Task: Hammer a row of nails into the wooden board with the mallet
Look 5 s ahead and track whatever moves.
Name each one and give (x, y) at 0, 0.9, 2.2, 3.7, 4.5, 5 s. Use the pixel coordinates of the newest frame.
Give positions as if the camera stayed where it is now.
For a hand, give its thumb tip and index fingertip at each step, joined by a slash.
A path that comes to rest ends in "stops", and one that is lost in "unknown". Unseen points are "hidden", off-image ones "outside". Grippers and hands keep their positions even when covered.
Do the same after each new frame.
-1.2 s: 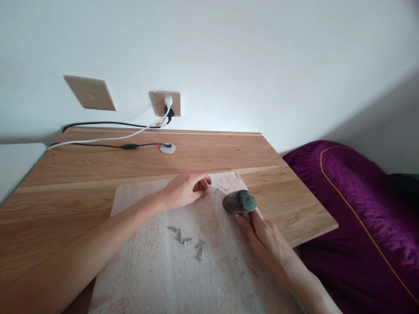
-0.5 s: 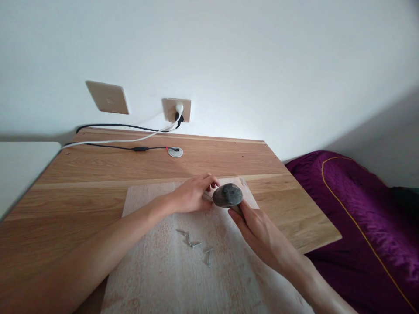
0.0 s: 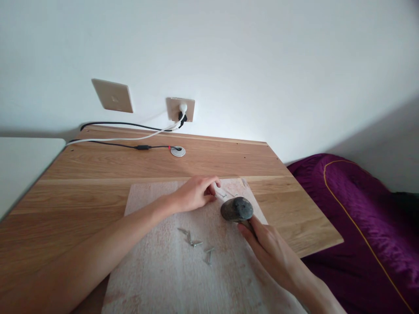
dark rubber mallet: (238, 211) (234, 209) (231, 199) (242, 215) stops
small silver nail: (197, 242) (197, 242) (197, 242) (197, 242) (199, 243) (200, 209)
left hand: (212, 198)/(220, 191) (212, 196)/(222, 189) (211, 197)/(223, 185) (215, 202)/(224, 186) (191, 245)/(191, 247) (191, 208)/(193, 212)
right hand: (239, 223)/(237, 227) (238, 221)/(234, 223) (233, 210)/(229, 213) (245, 227)/(241, 228) stops

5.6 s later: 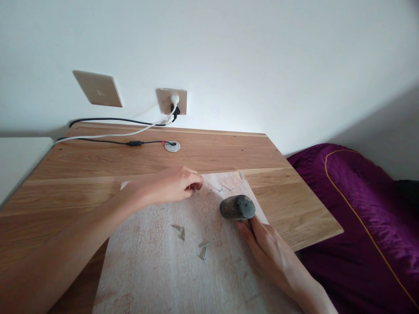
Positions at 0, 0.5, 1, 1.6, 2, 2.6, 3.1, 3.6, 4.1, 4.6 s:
left hand: (189, 189)/(194, 196) (191, 190)/(197, 197) (194, 190)/(200, 198) (193, 191)/(201, 198) (193, 190)/(197, 197) (193, 192)/(198, 197) (194, 191)/(198, 197) (197, 192)/(199, 197) stops

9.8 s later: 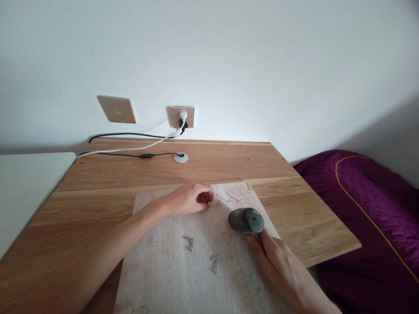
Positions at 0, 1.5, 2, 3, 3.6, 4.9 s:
dark rubber mallet: (247, 222) (247, 221) (247, 221) (224, 198) (220, 202) (245, 221)
left hand: (204, 206)/(208, 207) (204, 205)/(215, 201) (204, 205)/(217, 193) (205, 204)/(220, 187) (203, 202)/(213, 200) (180, 241)/(190, 244)
right hand: (251, 235)/(243, 235) (247, 235)/(243, 238) (252, 235)/(242, 229) (227, 214)/(227, 220) (225, 219)/(225, 223) (249, 237)/(246, 245)

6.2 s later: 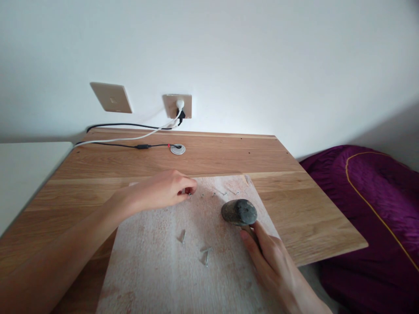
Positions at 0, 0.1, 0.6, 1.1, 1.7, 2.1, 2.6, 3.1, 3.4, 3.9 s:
dark rubber mallet: (240, 215) (240, 215) (240, 214) (240, 215) (240, 215) (240, 215) (240, 215) (239, 216) (237, 215) (199, 200)
left hand: (185, 194)/(186, 201) (185, 194)/(185, 201) (192, 198)/(190, 202) (189, 199)/(189, 200) (190, 198)/(187, 202) (190, 199)/(187, 202) (190, 197)/(190, 202) (188, 198)/(195, 190) (188, 197)/(195, 190) (185, 197)/(197, 184)
right hand: (242, 229)/(238, 235) (242, 229)/(237, 234) (240, 230)/(238, 235) (239, 231)/(240, 239) (238, 232)/(237, 233) (239, 232)/(237, 231) (239, 232)/(238, 232) (237, 232)/(237, 233) (237, 232)/(239, 241) (203, 219)/(209, 230)

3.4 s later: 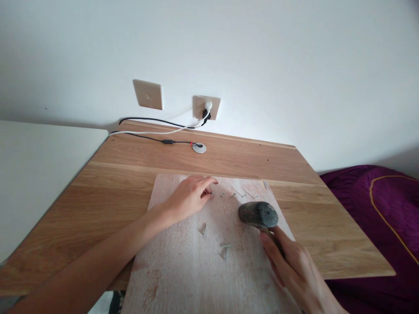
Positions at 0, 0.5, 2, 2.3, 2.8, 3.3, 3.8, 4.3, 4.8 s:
dark rubber mallet: (259, 216) (224, 196) (227, 194) (242, 209) stops
small silver nail: (204, 229) (204, 229) (204, 229) (204, 229) (204, 229) (204, 233) (205, 233) (203, 229) (203, 218)
left hand: (208, 193)/(217, 187) (206, 192)/(220, 182) (207, 192)/(219, 182) (209, 194)/(217, 184) (193, 220)/(216, 221) (204, 226)/(215, 227) (201, 227)/(209, 231) (197, 227)/(200, 233) (201, 215)/(206, 219)
right hand: (260, 232)/(258, 241) (229, 214)/(232, 226) (231, 213)/(232, 223) (243, 225)/(243, 233) (244, 225)/(242, 230) (245, 225)/(242, 229) (244, 225)/(244, 232) stops

